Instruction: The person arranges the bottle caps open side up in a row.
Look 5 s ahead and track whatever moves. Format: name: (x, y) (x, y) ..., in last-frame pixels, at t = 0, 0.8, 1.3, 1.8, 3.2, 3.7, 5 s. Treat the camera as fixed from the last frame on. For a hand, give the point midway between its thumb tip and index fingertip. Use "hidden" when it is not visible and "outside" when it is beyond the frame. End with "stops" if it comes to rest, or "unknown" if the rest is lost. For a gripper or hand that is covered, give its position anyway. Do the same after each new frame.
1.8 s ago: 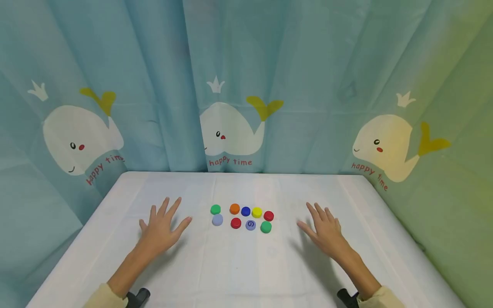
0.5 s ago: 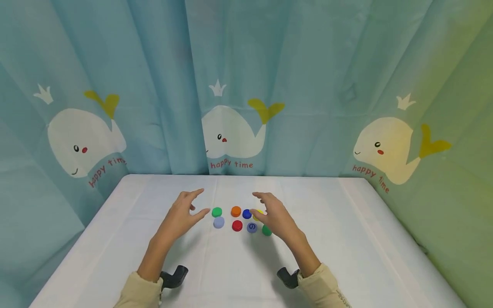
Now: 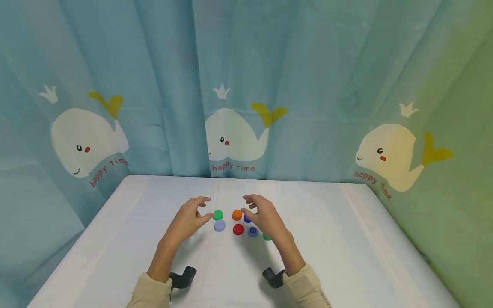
pale lavender bottle cap: (220, 226) (220, 226) (220, 226) (220, 226) (225, 221) (226, 219) (224, 215)
left hand: (210, 208) (211, 211) (214, 219) (215, 223) (221, 222) (224, 219) (223, 216)
right hand: (242, 206) (229, 212) (221, 223) (217, 230) (223, 223) (225, 223) (225, 216)

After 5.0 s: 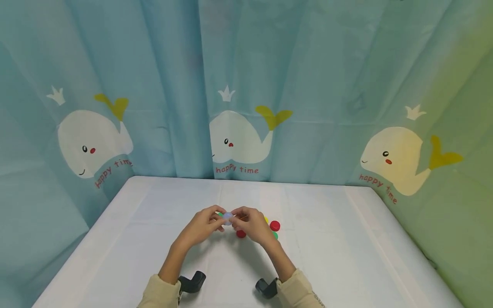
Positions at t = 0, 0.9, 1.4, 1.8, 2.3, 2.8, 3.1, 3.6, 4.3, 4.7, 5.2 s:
pale lavender bottle cap: (228, 217) (229, 220) (232, 228) (233, 236) (229, 246) (228, 252) stops
left hand: (227, 218) (227, 222) (230, 228) (231, 239) (227, 249) (225, 256) (226, 255) (226, 255) (224, 252) (216, 240) (216, 226)
right hand: (229, 219) (229, 222) (233, 232) (235, 241) (232, 250) (229, 256) (229, 256) (229, 256) (234, 253) (236, 236) (234, 222)

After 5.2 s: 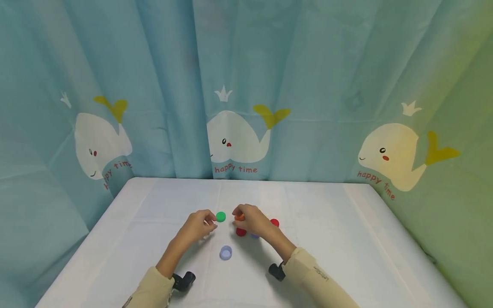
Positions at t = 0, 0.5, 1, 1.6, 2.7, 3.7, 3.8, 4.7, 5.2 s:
green bottle cap: (220, 216) (220, 216) (220, 216) (220, 216) (223, 214) (240, 215) (241, 215) (246, 215) (247, 215)
left hand: (215, 225) (214, 220) (215, 219) (215, 221) (219, 216) (237, 216) (238, 215) (242, 217) (243, 217)
right hand: (233, 220) (227, 216) (222, 217) (222, 218) (223, 218) (241, 216) (242, 215) (246, 217) (248, 218)

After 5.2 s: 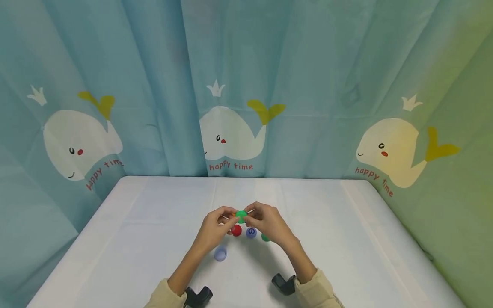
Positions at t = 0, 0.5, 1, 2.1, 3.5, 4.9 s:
green bottle cap: (241, 216) (242, 218) (241, 219) (241, 223) (234, 248) (234, 253)
left hand: (238, 217) (239, 218) (238, 217) (239, 225) (233, 243) (233, 247)
right hand: (243, 218) (244, 220) (244, 221) (240, 225) (236, 251) (234, 255)

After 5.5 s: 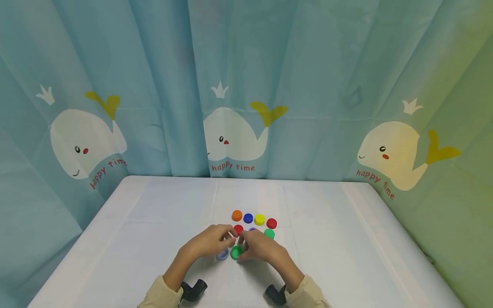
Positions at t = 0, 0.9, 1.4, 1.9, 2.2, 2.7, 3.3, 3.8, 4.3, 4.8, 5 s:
red bottle cap: (238, 230) (238, 230) (238, 230) (238, 230) (237, 229) (239, 225) (242, 216) (243, 214) (244, 214) (248, 216) (251, 218)
left hand: (236, 243) (227, 234) (229, 232) (231, 233) (232, 233) (235, 229) (239, 218) (241, 216) (244, 215) (247, 217) (250, 220)
right hand: (238, 254) (246, 230) (243, 232) (240, 232) (240, 231) (241, 228) (243, 221) (245, 218) (248, 214) (251, 217) (252, 220)

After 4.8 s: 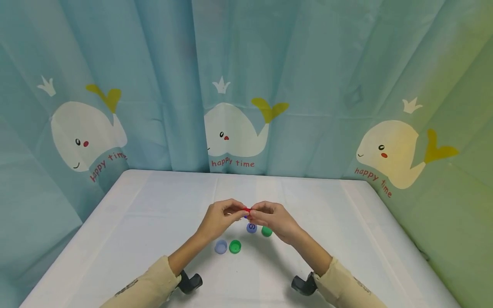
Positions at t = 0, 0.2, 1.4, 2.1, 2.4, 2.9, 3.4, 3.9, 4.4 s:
red bottle cap: (247, 211) (250, 213) (249, 244) stops
left hand: (247, 212) (249, 215) (248, 233) (248, 236) (246, 231) (232, 210) (228, 206) (231, 207) (233, 212)
right hand: (250, 213) (251, 215) (250, 246) (250, 247) (250, 246) (259, 220) (253, 207) (241, 208) (237, 211)

